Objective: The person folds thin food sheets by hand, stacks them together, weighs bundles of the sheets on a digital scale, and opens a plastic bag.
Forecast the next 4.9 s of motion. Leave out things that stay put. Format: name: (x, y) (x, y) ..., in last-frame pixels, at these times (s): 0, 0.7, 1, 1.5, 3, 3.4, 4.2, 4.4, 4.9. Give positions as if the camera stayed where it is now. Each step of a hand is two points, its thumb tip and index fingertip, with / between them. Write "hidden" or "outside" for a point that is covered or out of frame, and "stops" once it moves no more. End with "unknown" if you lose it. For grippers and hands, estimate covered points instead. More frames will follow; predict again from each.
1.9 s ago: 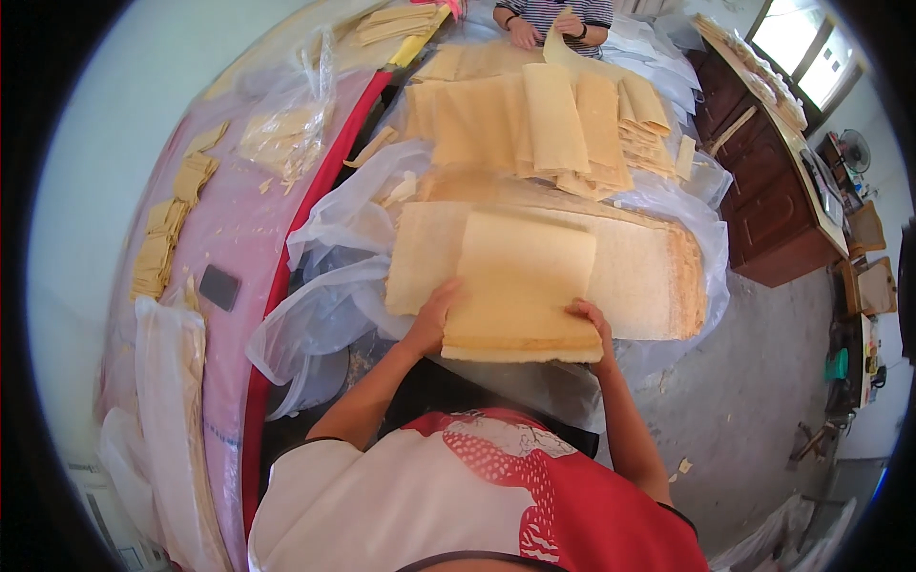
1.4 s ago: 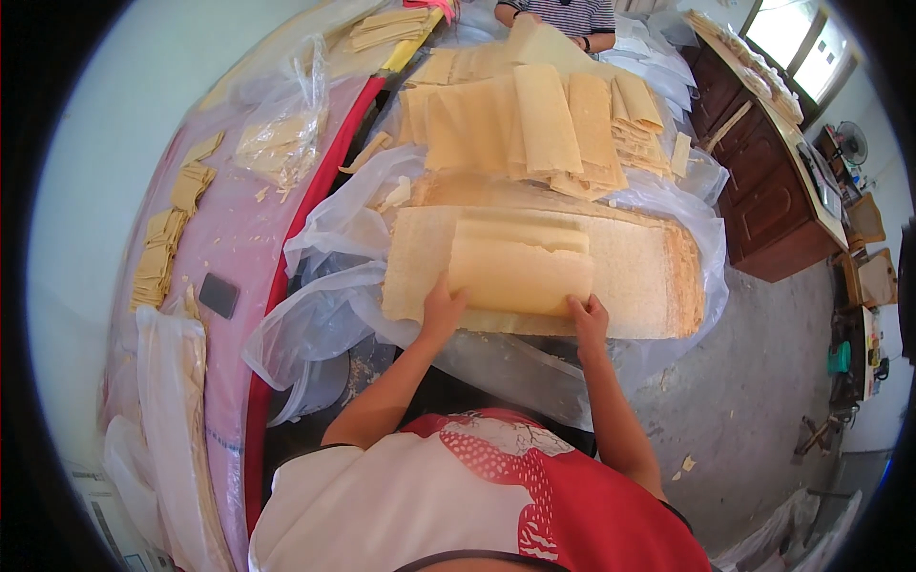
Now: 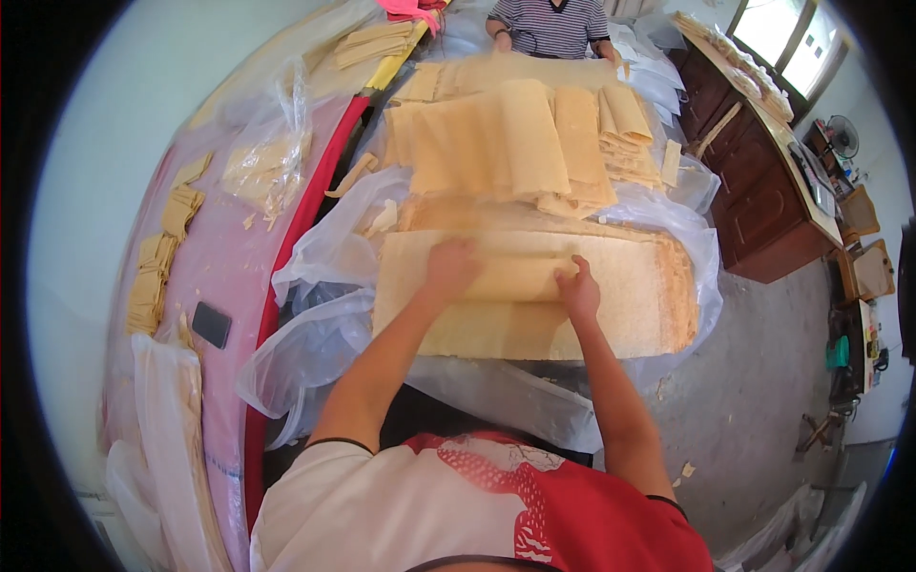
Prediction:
yellow tofu sheet with a browned edge: (515, 277) (503, 280) (504, 280) (571, 171) (578, 124) stops
yellow tofu sheet: (518, 317) (518, 317) (518, 317) (505, 290) (552, 264) (541, 286) (549, 288) (551, 309) (497, 296)
left hand: (482, 271)/(474, 257) (522, 307)/(518, 270) (483, 300)/(485, 275) (411, 257)/(403, 235) (532, 359)/(542, 324) (510, 328)/(512, 299) (489, 310)/(502, 291) (545, 375)/(570, 355) (449, 331)/(458, 325)
right hand: (557, 274)/(573, 260) (519, 293)/(528, 265) (516, 301)/(527, 261) (613, 236)/(615, 207) (498, 336)/(510, 317) (548, 330)/(537, 334) (603, 324)/(598, 326) (577, 370)/(571, 362) (571, 339)/(586, 317)

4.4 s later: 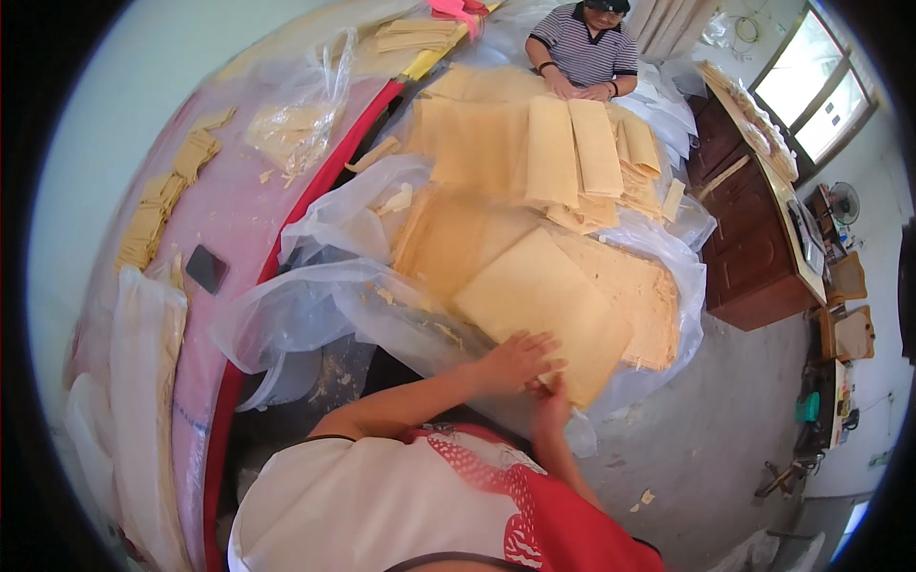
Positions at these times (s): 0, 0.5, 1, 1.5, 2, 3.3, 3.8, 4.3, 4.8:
yellow tofu sheet: (544, 312) (495, 292) (484, 284) (479, 284) (486, 280) (486, 272) (482, 265) (483, 265) (561, 176)
left hand: (531, 373)/(557, 357) (445, 317)/(454, 313) (430, 297)/(426, 290) (455, 322)/(466, 300) (455, 274)/(456, 267) (473, 274)/(466, 242) (440, 285)/(438, 268) (442, 273)/(442, 251) (476, 185)/(473, 171)
right hand: (561, 373)/(556, 365) (558, 344)/(576, 325) (538, 313)/(549, 314) (530, 311)/(548, 287) (536, 278)/(537, 269) (495, 295)/(511, 262) (501, 303)/(509, 267) (506, 287)/(506, 278) (588, 219)/(598, 197)

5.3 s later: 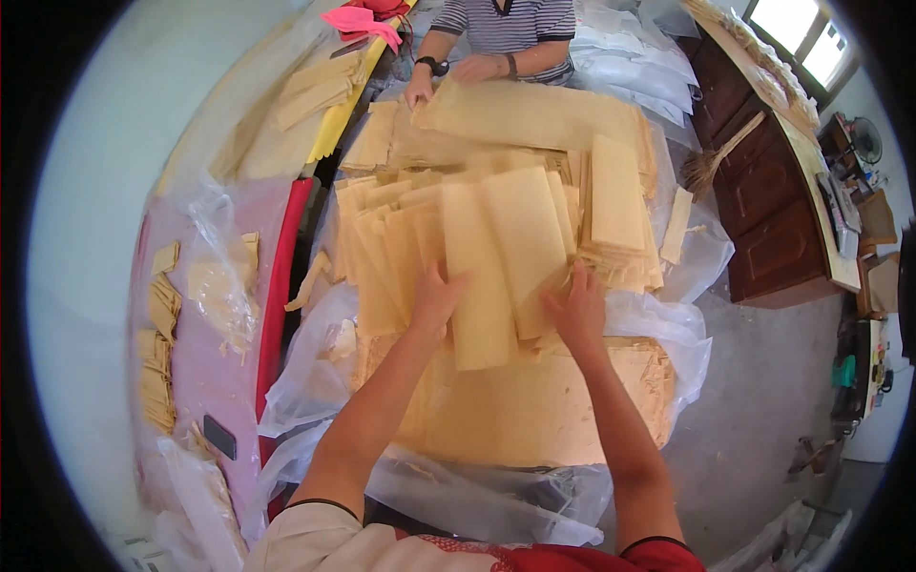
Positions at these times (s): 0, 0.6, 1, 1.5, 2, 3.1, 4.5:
yellow tofu sheet with a browned edge: (530, 246) (542, 271) hidden hidden hidden hidden hidden
yellow tofu sheet: (477, 275) (415, 272) (508, 279) (512, 262) (508, 256) (602, 201) hidden
thick bundle of folded tofu sheets: (618, 207) (618, 207) (618, 207) (618, 207) (618, 207) (621, 207) (626, 233)
left hand: (472, 274)/(460, 260) (422, 288)/(428, 273) (511, 285)/(504, 257) (502, 301)/(479, 275) (519, 293)/(505, 284) (586, 203)/(573, 190) (629, 237)/(578, 216)
right hand: (550, 294)/(578, 259) (556, 299)/(555, 279) (539, 318)/(531, 299) (526, 313)/(547, 291) (526, 306)/(551, 287) (623, 214)/(626, 203) (642, 243)/(631, 238)

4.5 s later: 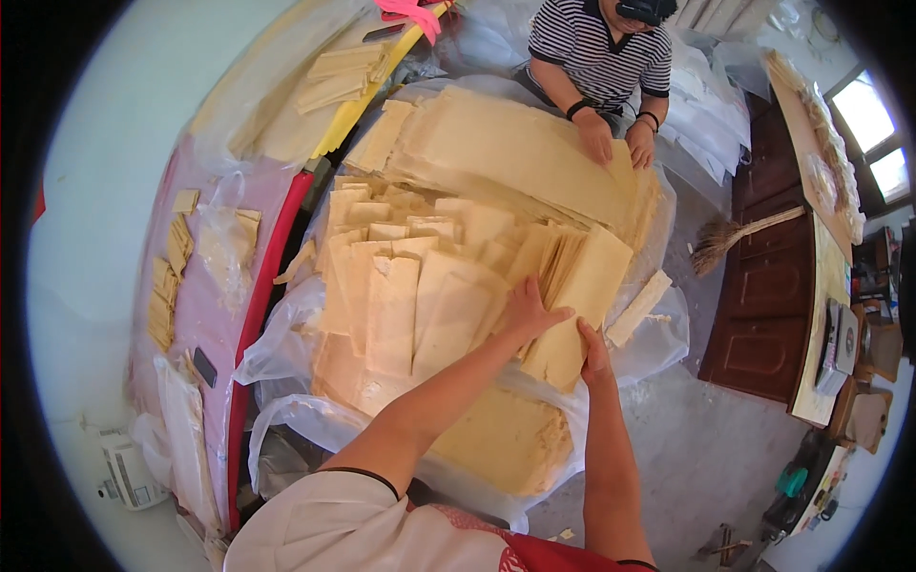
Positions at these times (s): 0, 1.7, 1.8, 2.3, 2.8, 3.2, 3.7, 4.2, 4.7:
thick bundle of folded tofu sheets: (575, 303) (508, 443) (500, 437) (540, 452) (594, 496) (679, 546) (697, 563) (786, 456) (846, 385)
left hand: (568, 315)/(533, 274) (507, 448)/(512, 421) (501, 439)/(503, 415) (525, 415)/(546, 413) (580, 489)/(575, 455) (663, 523)/(676, 520) (692, 536)/(691, 540) (782, 432)/(775, 439) (839, 368)/(832, 350)
right hand: (581, 322)/(580, 309) (525, 447)/(525, 439) (509, 445)/(518, 437) (540, 468)/(568, 439) (609, 503)/(629, 475) (726, 552)/(727, 521) (759, 526)/(749, 513) (799, 452)/(788, 434) (846, 385)/(839, 369)

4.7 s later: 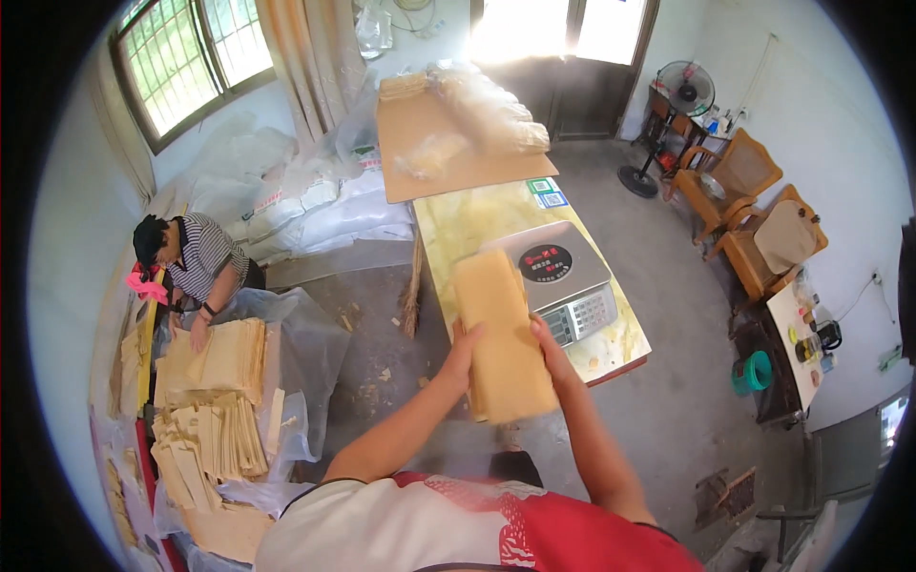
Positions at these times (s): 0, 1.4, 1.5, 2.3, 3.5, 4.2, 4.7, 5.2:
thick bundle of folded tofu sheets: (504, 336) (523, 248) stops
large translucent plastic bag: (258, 496) (258, 496) (258, 496) (258, 496) outside outside (175, 554) (199, 531)
left hand: (484, 325)/(479, 311) (411, 380)/(417, 383) (403, 383)/(409, 385) (269, 543)/(275, 541) outside outside (218, 555)/(204, 550) (221, 495)/(206, 501)
right hand: (531, 326)/(525, 313) (542, 239)/(533, 235) (459, 292)/(451, 290) (304, 428)/(298, 423) (311, 408)/(293, 407) (302, 421)/(286, 418) (295, 423)/(291, 422) (222, 482)/(229, 490)

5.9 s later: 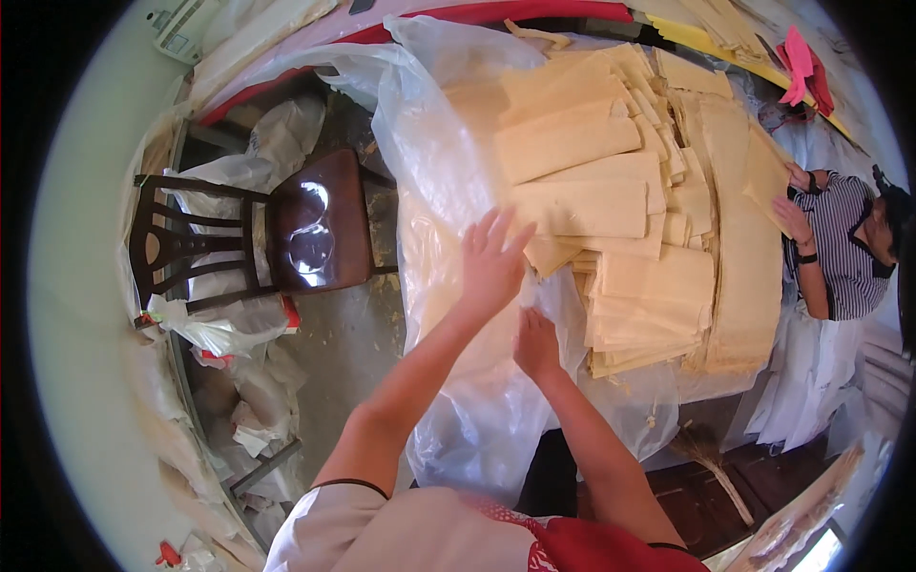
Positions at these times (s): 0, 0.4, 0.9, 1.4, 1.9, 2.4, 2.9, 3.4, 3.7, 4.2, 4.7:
large translucent plastic bag: (458, 293) (461, 280) (479, 306) stops
bunch of folded tofu sheets: (648, 309) (648, 309) (648, 309) (654, 305) (653, 297) (662, 294) (653, 297) (655, 332) (656, 335) (665, 361) (667, 361)
left hand: (504, 259)/(513, 229) (497, 283)/(498, 248) (543, 303)/(558, 275) (608, 311)/(620, 281) (609, 313)/(616, 284) (611, 302)/(618, 282) (623, 316)/(629, 299) (629, 353)/(643, 309) (638, 325)/(643, 280) (659, 369)/(647, 324) (664, 361)/(645, 327)
right hand: (515, 335)/(520, 308) (536, 386)/(541, 363) (628, 344)/(629, 343) (644, 328)/(630, 327) (649, 311)/(639, 314) (653, 295)/(650, 304) (636, 319)/(643, 323) (653, 351)/(650, 341) (649, 349)/(643, 345) (665, 373)/(648, 359) (660, 377)/(650, 363)

